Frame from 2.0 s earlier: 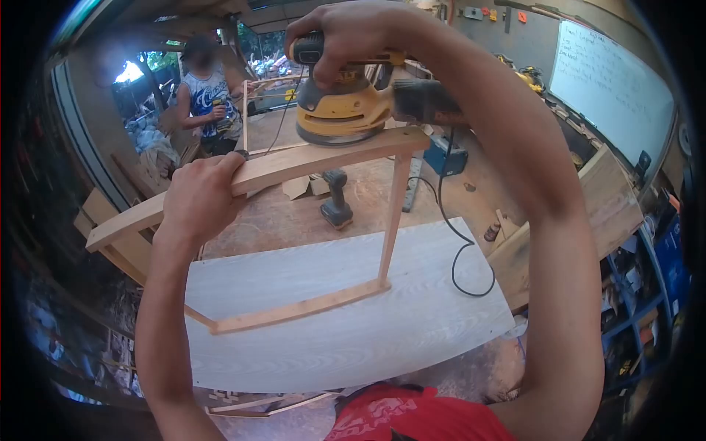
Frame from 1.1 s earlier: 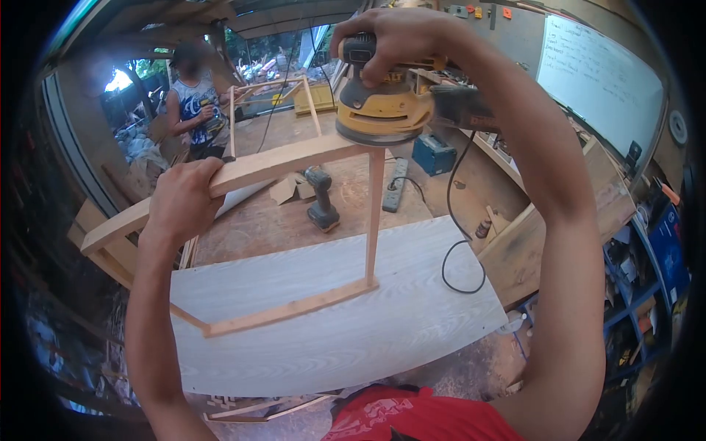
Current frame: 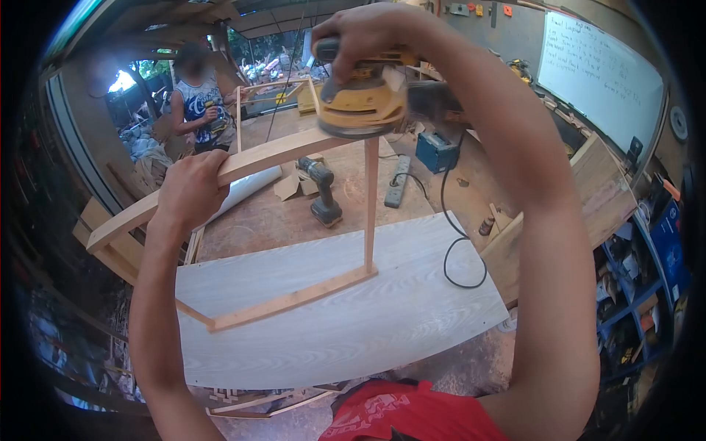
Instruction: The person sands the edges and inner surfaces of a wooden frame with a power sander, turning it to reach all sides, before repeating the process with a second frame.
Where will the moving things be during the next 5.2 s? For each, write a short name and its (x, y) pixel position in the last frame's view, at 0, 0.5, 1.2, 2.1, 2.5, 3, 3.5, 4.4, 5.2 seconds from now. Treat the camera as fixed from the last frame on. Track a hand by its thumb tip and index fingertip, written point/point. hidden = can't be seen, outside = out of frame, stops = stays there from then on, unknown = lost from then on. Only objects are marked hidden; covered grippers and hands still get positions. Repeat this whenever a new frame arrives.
yellow and black orbital sander: (361, 97) (351, 104) (349, 100) (532, 255) (460, 292) (415, 312) (343, 343) (224, 387) (219, 389)
rectangular wooden frame: (245, 164) (241, 168) (187, 193) (350, 407) (334, 357) (335, 353) (322, 356) (291, 372) (298, 364)
left hand: (220, 187)/(224, 162) (226, 187)/(226, 165) (222, 205)/(210, 178) (312, 432)/(294, 419) (327, 371)/(317, 363) (335, 360)/(325, 354) (319, 368)/(313, 354) (244, 388)/(234, 379) (242, 388)/(234, 379)
right hand: (342, 81)/(312, 49) (335, 87)/(306, 48) (339, 84)/(313, 52) (544, 242)/(538, 180) (470, 292)/(453, 258) (421, 318)/(412, 294) (348, 347)/(334, 326) (232, 389)/(212, 373) (224, 390)/(205, 377)

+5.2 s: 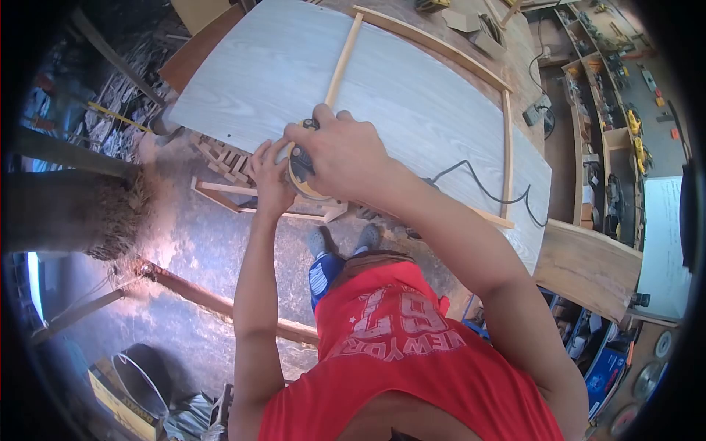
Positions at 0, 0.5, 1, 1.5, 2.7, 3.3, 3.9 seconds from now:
yellow and black orbital sander: (309, 165) (453, 192) (528, 230) (514, 220) (541, 275) (538, 276) (530, 270)
rectangular wooden frame: (403, 185) (403, 193) (416, 204) (405, 205) (442, 226) (463, 229) (463, 226)
left hand: (296, 174)/(296, 157) (311, 176)/(303, 161) (307, 176)/(301, 160) (303, 172)/(296, 153) (387, 89)/(371, 85) (456, 30)/(442, 53) (451, 33)/(432, 45)
right hand: (315, 171)/(295, 137) (455, 204)/(457, 168) (530, 234)/(540, 213) (509, 226)/(517, 207) (535, 286)/(552, 269) (531, 285)/(548, 273) (528, 277)/(545, 268)

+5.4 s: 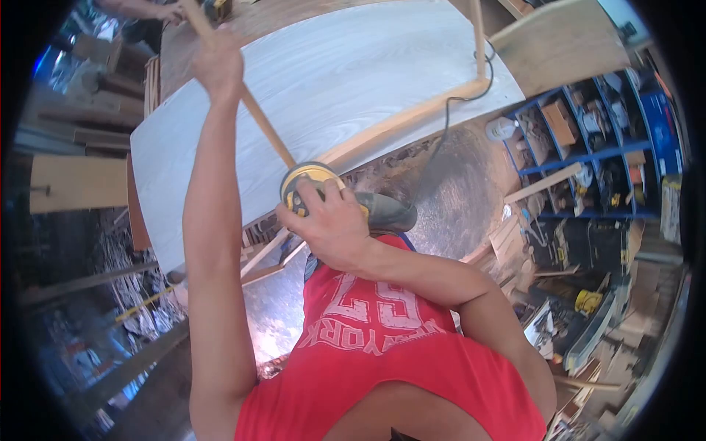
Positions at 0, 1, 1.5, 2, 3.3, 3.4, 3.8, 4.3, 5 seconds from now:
yellow and black orbital sander: (311, 192) (420, 115) (413, 111) (461, 77) (486, 55) (487, 56) (481, 61) (465, 70) (359, 113)
left hand: (225, 25)/(226, 46) (247, 57)/(246, 69) (249, 69)/(251, 84) (249, 71)/(249, 90) stops
right hand: (304, 224)/(285, 208) (417, 130)/(419, 99) (413, 121)/(411, 91) (459, 69)/(460, 48) (487, 45)/(485, 28) (489, 47)/(488, 31) (483, 49)/(479, 32) (466, 64)/(460, 43) (365, 120)/(351, 92)

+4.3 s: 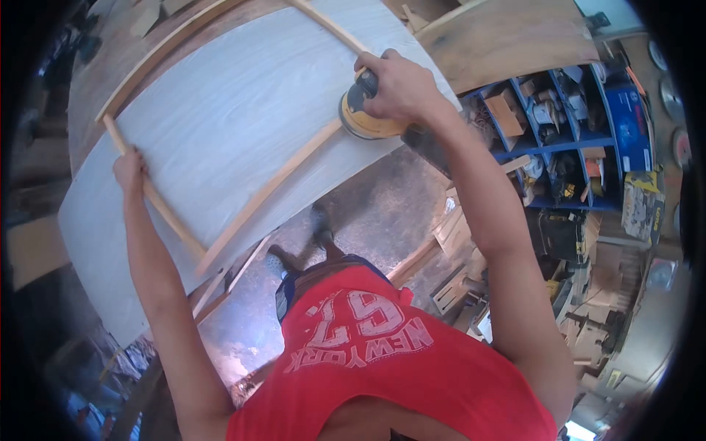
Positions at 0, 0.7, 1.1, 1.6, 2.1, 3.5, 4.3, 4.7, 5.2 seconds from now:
yellow and black orbital sander: (371, 108) (226, 221) (220, 225) (192, 262) (177, 279) (294, 150) (362, 86) (317, 136) (240, 253)
rectangular wooden frame: (287, 170) (290, 161) (283, 175) (280, 172) (281, 178) (289, 167) (293, 166) (290, 173) (267, 203)
left hand: (134, 142)/(140, 153) (135, 146)/(142, 157) (134, 150)/(142, 155) (135, 149)/(143, 153) (135, 146)/(143, 151) (137, 146)/(144, 155) (137, 144)/(141, 153) (102, 138)/(109, 149) (72, 161)/(83, 164)
right hand: (371, 100)/(365, 69) (234, 228)/(212, 196) (224, 224)/(207, 194) (199, 268)/(178, 238) (186, 296)/(169, 274) (288, 143)/(289, 101) (360, 75)/(355, 47) (326, 143)/(316, 104) (246, 277)/(228, 258)

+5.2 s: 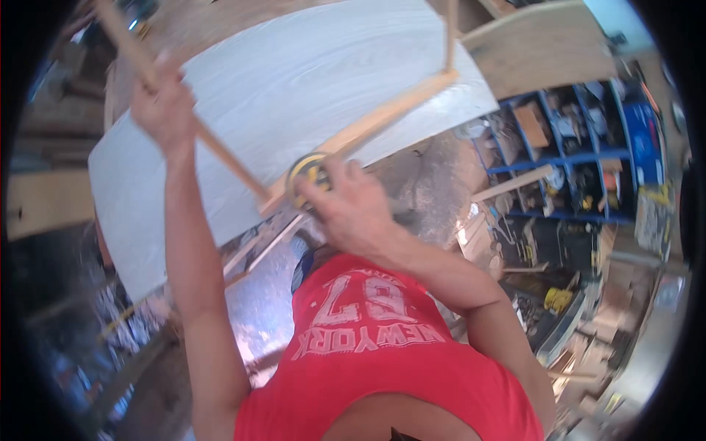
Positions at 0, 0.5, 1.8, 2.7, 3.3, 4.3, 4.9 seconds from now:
yellow and black orbital sander: (314, 182) (449, 90) (493, 94) (405, 113) (398, 212) (246, 264) (274, 255)
rectangular wooden frame: (353, 137) (358, 123) (368, 137) (347, 140) (329, 173) (311, 174) (334, 160)
left hand: (165, 53)/(169, 65) (186, 50)/(186, 57) (355, 153)/(354, 139) (341, 152)/(343, 136) (232, 150)/(219, 130) (204, 161)/(196, 138) (205, 165)/(202, 142)
right hand: (314, 210)/(303, 184) (450, 90)/(453, 65) (501, 99)/(495, 68) (407, 116)/(390, 86) (392, 237)/(418, 214) (241, 288)/(242, 282) (256, 282)/(249, 266)

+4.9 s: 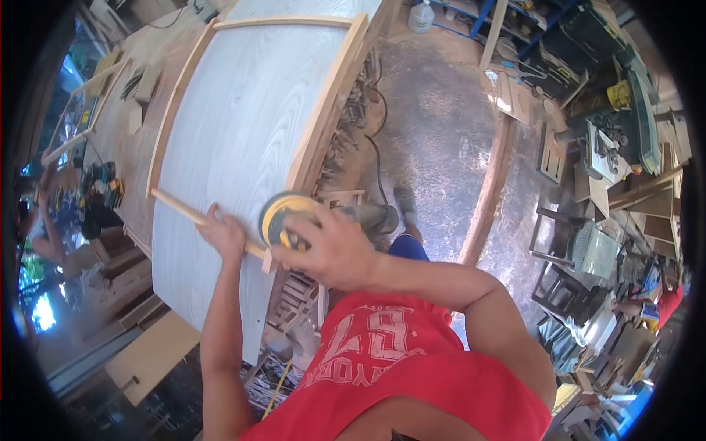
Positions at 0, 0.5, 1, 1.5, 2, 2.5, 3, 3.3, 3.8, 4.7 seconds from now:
yellow and black orbital sander: (292, 226) (374, 15) (358, 42) (368, 83) (460, 110) (469, 103) (453, 96) (462, 108) (455, 109) (438, 95)
rectangular wooden frame: (318, 127) (314, 138) (310, 142) (303, 141) (310, 130) hidden (126, 150) (143, 168) (227, 196) (289, 169)
left hand: (226, 217)/(212, 204) (224, 220)/(212, 208) (224, 221)/(212, 210) (223, 217)/(213, 207) (313, 153)/(294, 142) (46, 124)/(37, 135) unknown
right hand: (296, 262)/(277, 251) (382, 21)/outside (364, 67)/(357, 39) (380, 111)/(377, 80) (468, 131)/(464, 98) (480, 124)/(483, 91) (468, 113)/(462, 78) (476, 123)/(472, 88) (472, 121)/(460, 84) (452, 110)/(443, 73)

